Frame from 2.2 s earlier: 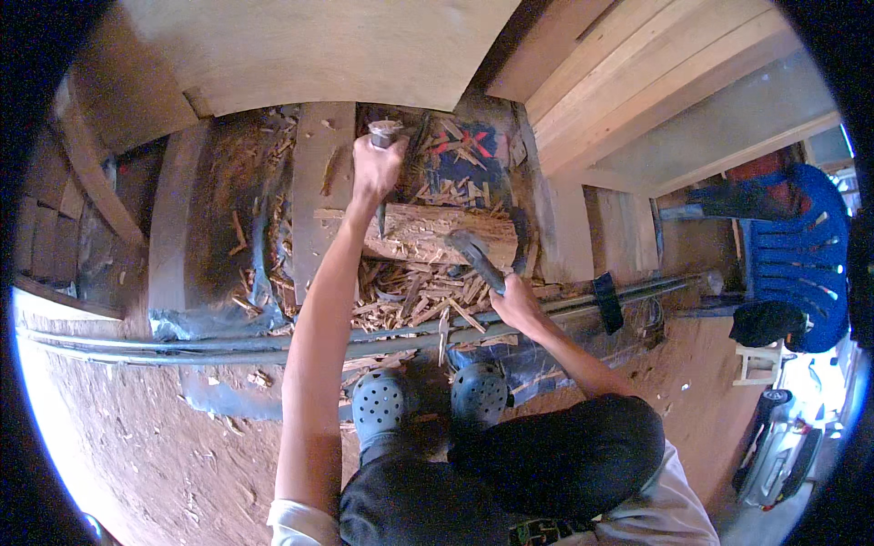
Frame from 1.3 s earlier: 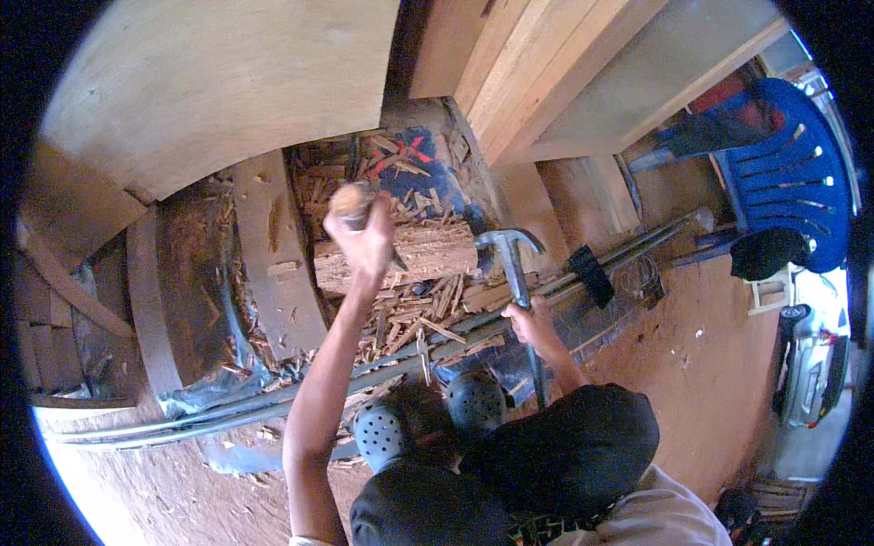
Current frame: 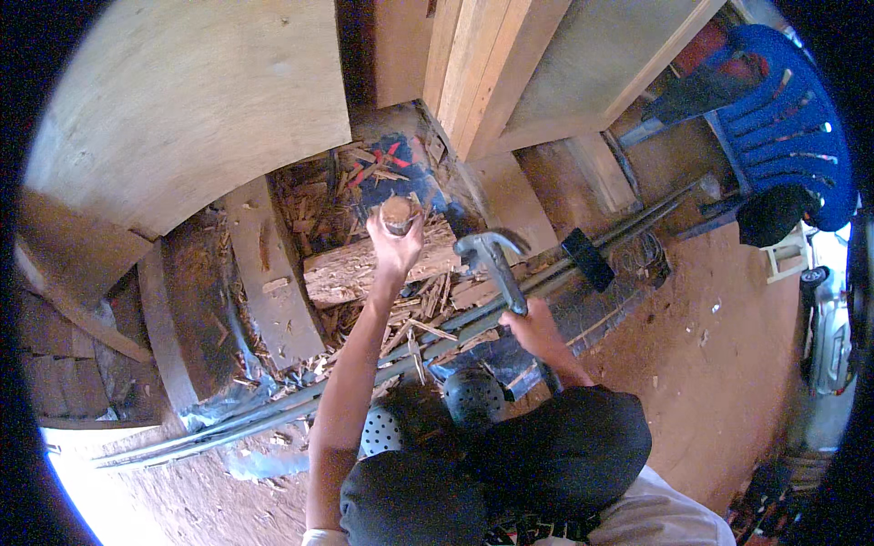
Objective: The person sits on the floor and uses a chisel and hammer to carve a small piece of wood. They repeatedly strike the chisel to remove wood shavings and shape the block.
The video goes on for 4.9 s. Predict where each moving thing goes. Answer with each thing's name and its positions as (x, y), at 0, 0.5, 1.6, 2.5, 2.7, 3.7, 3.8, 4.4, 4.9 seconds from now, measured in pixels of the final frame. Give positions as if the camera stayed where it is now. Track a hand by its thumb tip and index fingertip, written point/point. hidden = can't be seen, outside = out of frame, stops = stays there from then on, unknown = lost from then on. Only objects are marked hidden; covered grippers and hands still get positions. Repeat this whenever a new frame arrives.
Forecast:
wooden-handled chisel: (396, 218) (408, 225) (425, 235) (422, 207) (418, 207) (392, 214) (393, 215) (387, 213) (373, 228)
claw hammer: (511, 292) (554, 172) (529, 255) (549, 295) (526, 297) (494, 288) stops
left hand: (417, 214)/(404, 208) (430, 221)/(421, 220) (440, 232)/(433, 223) (437, 204)/(434, 201) (438, 203)/(434, 202) (405, 179)/(400, 185) (403, 178)/(397, 182) (398, 178)/(394, 185) (389, 206)/(366, 202)
right hand: (505, 316)/(513, 322) (529, 231)/(540, 231) (525, 262)/(546, 269) (543, 325)/(551, 326) (526, 324)/(532, 328) (488, 299)/(503, 289) (488, 300)/(502, 289) (487, 303)/(504, 294) (488, 302)/(505, 297)

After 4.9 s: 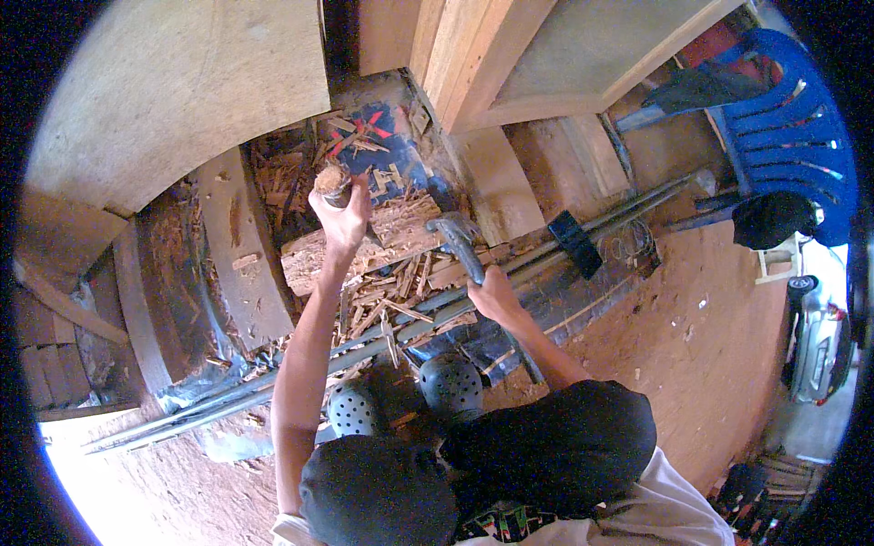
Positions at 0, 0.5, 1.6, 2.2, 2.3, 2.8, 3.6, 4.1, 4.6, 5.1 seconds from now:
wooden-handled chisel: (345, 202) (380, 221) (338, 201) (379, 187) (376, 186) (348, 195) (374, 204) (388, 204) (396, 211) (369, 191)
claw hammer: (477, 273) (484, 272) (472, 253) (464, 261) (464, 261) (460, 263) (472, 256) (662, 182) (568, 184) (475, 252)
left hand: (363, 178)/(339, 174) (403, 222)/(396, 209) (353, 172)/(346, 178) (397, 154)/(393, 159) (394, 153)/(391, 158) (376, 185)/(367, 186) (392, 202)/(383, 202) (410, 204)/(402, 200) (414, 221)/(394, 198) (393, 191)/(385, 196)
right hand: (468, 283)/(486, 278) (470, 283)/(485, 283) (467, 266)/(479, 272) (457, 282)/(473, 272) (457, 281)/(471, 273) (455, 282)/(467, 274) (461, 268)/(469, 267) (547, 215)/(556, 212) (524, 232)/(536, 229) (466, 263)/(478, 268)

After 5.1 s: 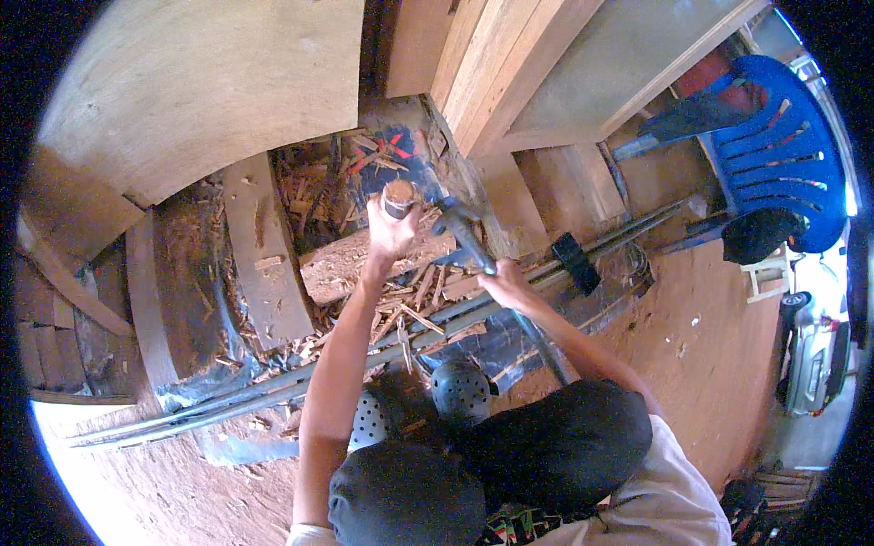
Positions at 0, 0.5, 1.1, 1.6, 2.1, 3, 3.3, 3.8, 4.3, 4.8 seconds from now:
wooden-handled chisel: (397, 203) (385, 224) (375, 224) (380, 243) (385, 235) (331, 242) (390, 223) (382, 213) (388, 213) (428, 219)
claw hammer: (488, 266) (475, 273) (469, 276) (467, 275) (464, 272) (464, 310) (494, 291) (491, 303) (492, 304) (575, 248)
left hand: (420, 205)/(412, 209) (404, 204)/(401, 207) (386, 201)/(371, 209) (404, 227)/(389, 232) (410, 223)/(382, 217) (335, 215)/(328, 227) (409, 210)/(382, 208) (408, 203)/(379, 201) (412, 201)/(392, 199) (449, 214)/(436, 206)
right hand: (480, 275)/(490, 281) (469, 281)/(483, 278) (465, 288)/(477, 285) (463, 291)/(475, 285) (462, 290)/(474, 282) (458, 330)/(465, 332) (482, 310)/(495, 315) (483, 324)/(493, 331) (484, 326)/(495, 333) (550, 275)/(560, 278)

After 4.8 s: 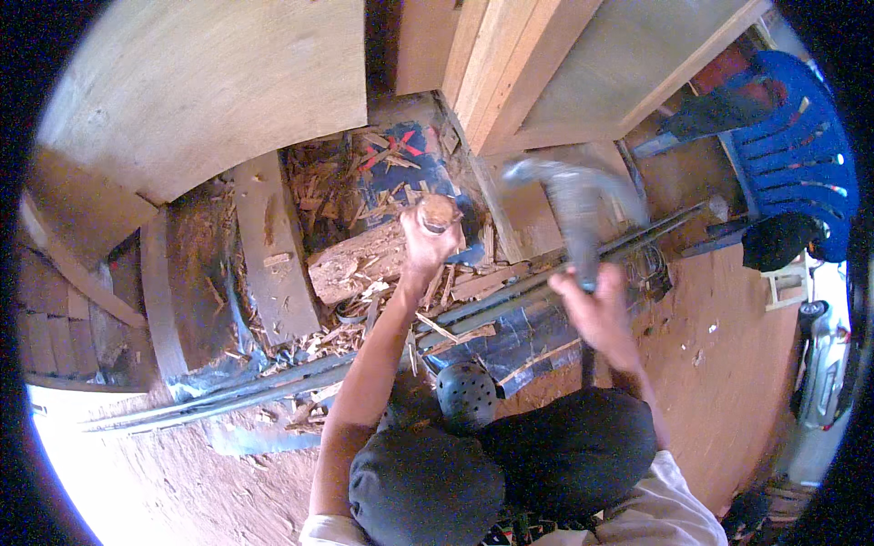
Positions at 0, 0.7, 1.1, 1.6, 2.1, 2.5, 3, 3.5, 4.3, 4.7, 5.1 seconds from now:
wooden-handled chisel: (436, 218) (460, 222) (459, 224) (462, 221) (464, 220) (467, 219) (466, 221) (467, 232) (445, 213) (435, 209) (401, 205)
claw hammer: (583, 253) (715, 241) (576, 249) (555, 253) (546, 255) (753, 249) (640, 235) (566, 277) (498, 279) (489, 271) (489, 277)
left hand: (457, 214)/(443, 205) (471, 229)/(465, 212) (471, 230)/(464, 210) (476, 226)/(467, 209) (478, 228)/(467, 210) (479, 234)/(471, 204) (476, 228)/(473, 215) (477, 240)/(475, 227) (465, 216)/(463, 218) (457, 207)/(452, 207) (416, 174)/(410, 172)
right hand: (556, 280)/(566, 284) (662, 248)/(665, 258) (562, 284)/(571, 291) (543, 273)/(555, 268) (556, 257)/(565, 259) (686, 220)/(692, 226) (604, 272)/(622, 264) (553, 315)/(564, 305) (501, 290)/(512, 290) (492, 294)/(502, 284) (488, 294)/(504, 283)

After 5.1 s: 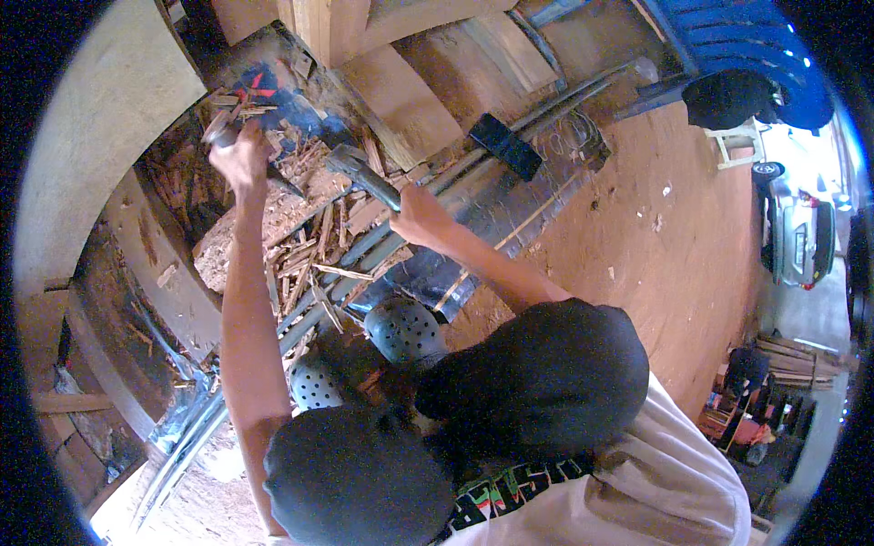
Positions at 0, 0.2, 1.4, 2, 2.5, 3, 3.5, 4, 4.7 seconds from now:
wooden-handled chisel: (253, 160) (246, 170) (251, 208) (241, 189) (211, 247) (196, 305) (190, 336) (159, 348) (278, 143)
claw hammer: (386, 195) (386, 195) (389, 199) (389, 196) (391, 201) (371, 239) (377, 234) (400, 222) (402, 240)
left hand: (257, 119)/(251, 120) (237, 134)/(230, 140) (265, 179)/(257, 194) (257, 168)/(249, 174) (196, 227)/(194, 235) (154, 307)/(169, 310) (144, 338)/(163, 340) (127, 329)/(138, 345) (297, 106)/(287, 115)
right hand: (390, 215)/(406, 196) (390, 218)/(404, 203) (390, 218)/(404, 208) (390, 216)/(402, 203) (382, 219)/(396, 216) (375, 258)/(390, 257) (375, 251)/(391, 255) (391, 240)/(410, 247) (399, 255)/(413, 253)

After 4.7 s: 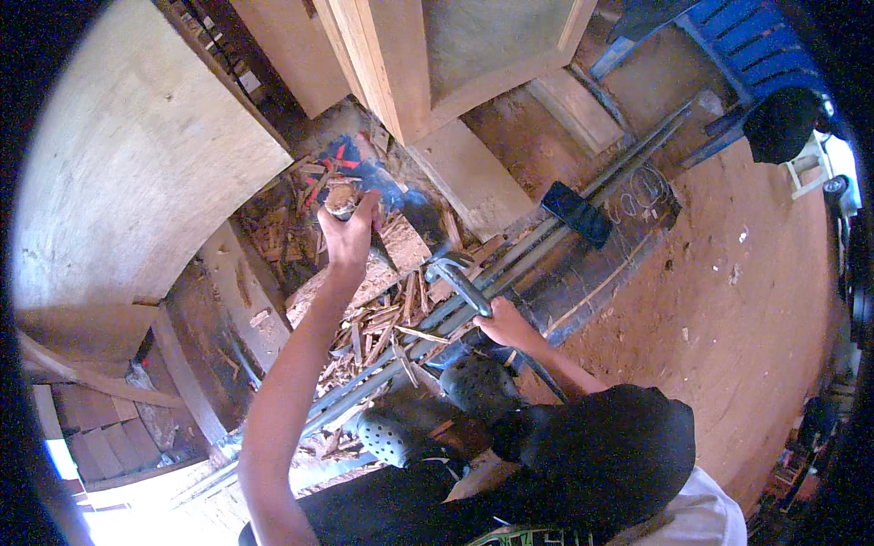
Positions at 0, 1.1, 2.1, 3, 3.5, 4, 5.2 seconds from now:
wooden-handled chisel: (359, 225) (357, 233) (366, 225) (407, 229) stops
claw hammer: (481, 304) (482, 308) (497, 300) (515, 233) (476, 246) (638, 192) (598, 175)
left hand: (374, 193)/(366, 201) (376, 210)/(353, 214) (394, 216)/(384, 221) (426, 227)/(416, 230) (426, 227)/(419, 224) (423, 226)/(413, 233) (424, 231)/(415, 231)
right hand: (477, 319)/(491, 317) (476, 322)/(490, 324) (491, 324)/(496, 322) (503, 264)/(524, 252) (500, 253)/(523, 245) (553, 218)/(568, 210) (534, 212)/(551, 204)

